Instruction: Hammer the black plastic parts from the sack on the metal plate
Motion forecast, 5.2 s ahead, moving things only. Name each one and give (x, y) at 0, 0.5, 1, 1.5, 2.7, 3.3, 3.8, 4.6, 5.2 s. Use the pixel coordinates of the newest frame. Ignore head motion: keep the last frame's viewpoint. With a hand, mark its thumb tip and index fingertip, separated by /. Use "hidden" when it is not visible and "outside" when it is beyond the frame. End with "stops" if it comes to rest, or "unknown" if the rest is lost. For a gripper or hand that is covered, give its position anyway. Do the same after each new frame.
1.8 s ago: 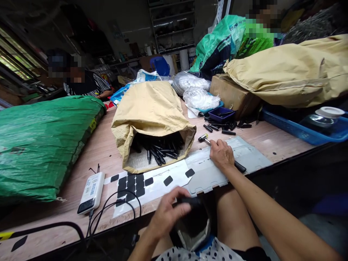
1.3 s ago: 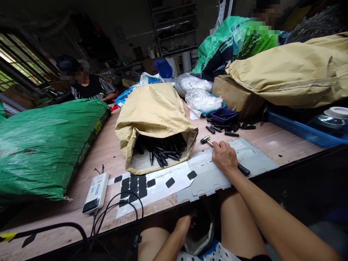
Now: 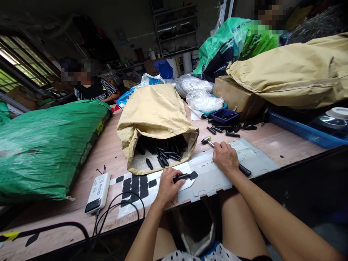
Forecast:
small hammer with black grip: (226, 157) (223, 161) (199, 193) (213, 173) (222, 157) (223, 159) (223, 159) (212, 173) (199, 187)
black plastic part: (149, 164) (149, 164) (149, 164) (149, 164) (149, 164) (149, 161) (176, 171) (180, 177) (180, 177)
left hand: (183, 179)/(183, 176) (183, 179)/(183, 175) (182, 178)/(183, 176) (182, 179)/(181, 175) (199, 214)/(197, 228) (150, 158)/(150, 160) (178, 171)/(178, 170) (185, 179)/(184, 175) (185, 179)/(183, 176)
right hand: (216, 150)/(215, 147) (220, 159)/(215, 151) (199, 189)/(189, 178) (211, 170)/(206, 160) (213, 151)/(212, 148) (213, 151)/(213, 149) (213, 151)/(213, 150) (210, 170)/(205, 164) (199, 184)/(190, 173)

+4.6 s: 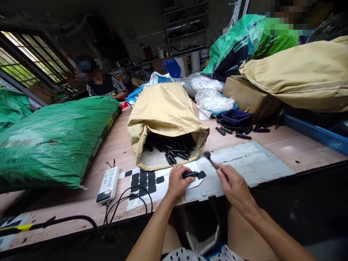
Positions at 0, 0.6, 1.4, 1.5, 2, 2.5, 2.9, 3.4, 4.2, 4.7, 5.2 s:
small hammer with black grip: (222, 174) (208, 187) (234, 160) stops
black plastic part: (190, 175) (190, 175) (190, 175) (190, 175) (189, 174) (189, 172) (215, 239) hidden hidden hidden hidden
black plastic part: hidden hidden hidden hidden hidden hidden hidden hidden (171, 165) (179, 174) (190, 176)
left hand: (193, 178)/(192, 174) (193, 178)/(192, 174) (191, 178)/(192, 175) (191, 178)/(192, 175) (191, 173)/(192, 172) (189, 172)/(191, 171) (220, 243)/(216, 238) (216, 222)/(216, 224) (170, 165)/(171, 164) (182, 175)/(182, 172) (194, 180)/(192, 172)
right hand: (220, 171)/(215, 164) (208, 183)/(199, 172) (225, 152)/(222, 147) stops

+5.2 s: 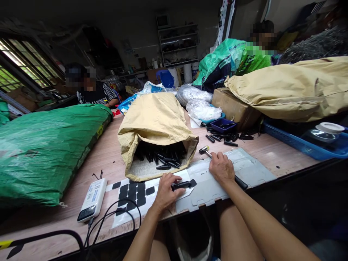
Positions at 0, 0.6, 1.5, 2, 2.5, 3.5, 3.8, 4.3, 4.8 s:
small hammer with black grip: (223, 167) (222, 167) (196, 203) (216, 175) (222, 165) stops
left hand: (185, 189)/(183, 181) (184, 190)/(183, 183) (183, 188)/(183, 185) (183, 188)/(183, 185) (178, 179)/(180, 188) (173, 177)/(177, 188) (176, 179)/(176, 191) (180, 184)/(183, 182) (178, 183)/(182, 182)
right hand: (213, 160)/(213, 156) (213, 159)/(212, 155) (197, 200)/(188, 187) (214, 173)/(209, 163) (214, 158)/(212, 152) (214, 159)/(212, 154) (187, 186)/(183, 176) (183, 185)/(186, 185) (199, 165)/(201, 163)

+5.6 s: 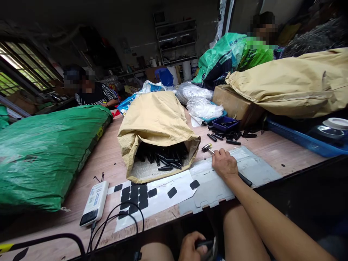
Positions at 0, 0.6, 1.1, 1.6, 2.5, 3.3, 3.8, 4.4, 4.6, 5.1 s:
small hammer with black grip: (226, 165) (226, 165) (226, 164) (227, 163) (203, 199) (227, 165) stops
black plastic part: (165, 169) (165, 169) (180, 179) (182, 184) (182, 185) (182, 184) (178, 179) (192, 224) (194, 237) (196, 239)
left hand: (208, 248)/(206, 240) (177, 181)/(180, 179) (181, 181)/(180, 178) (185, 186)/(184, 183) (186, 186)/(185, 184) (183, 187)/(181, 184) (178, 179)/(181, 178) (190, 212)/(198, 221) (192, 224)/(201, 236) (192, 222)/(202, 235)
right hand: (214, 154)/(216, 155) (215, 155)/(216, 156) (215, 155)/(216, 155) (217, 155)/(217, 154) (199, 193)/(191, 181) (214, 155)/(213, 152) stops

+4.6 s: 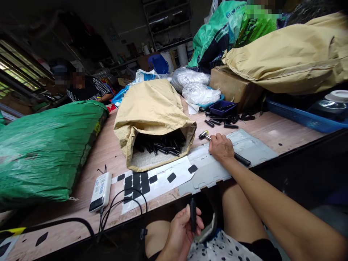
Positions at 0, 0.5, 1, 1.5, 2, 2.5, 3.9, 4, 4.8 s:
small hammer with black grip: (223, 149) (224, 149) (224, 149) (224, 149) (224, 150) (224, 150) (209, 172) (219, 156) (222, 151)
black plastic part: hidden hidden hidden hidden (166, 156) (181, 172) (182, 174) (182, 174) (180, 168)
left hand: (190, 203)/(200, 213) (190, 202)/(200, 212) (202, 205)/(200, 216) (181, 154)/(180, 154) (169, 156)/(167, 153) (184, 174)/(183, 171) (184, 176)/(183, 173) (183, 176)/(183, 172) (179, 168)/(182, 171)
right hand: (211, 142)/(213, 140) (212, 141)/(212, 140) (212, 141)/(213, 140) (211, 142)/(212, 140) (212, 141)/(212, 140) (211, 141)/(212, 140) (205, 168)/(199, 160) (211, 152)/(207, 146) (210, 143)/(209, 140)

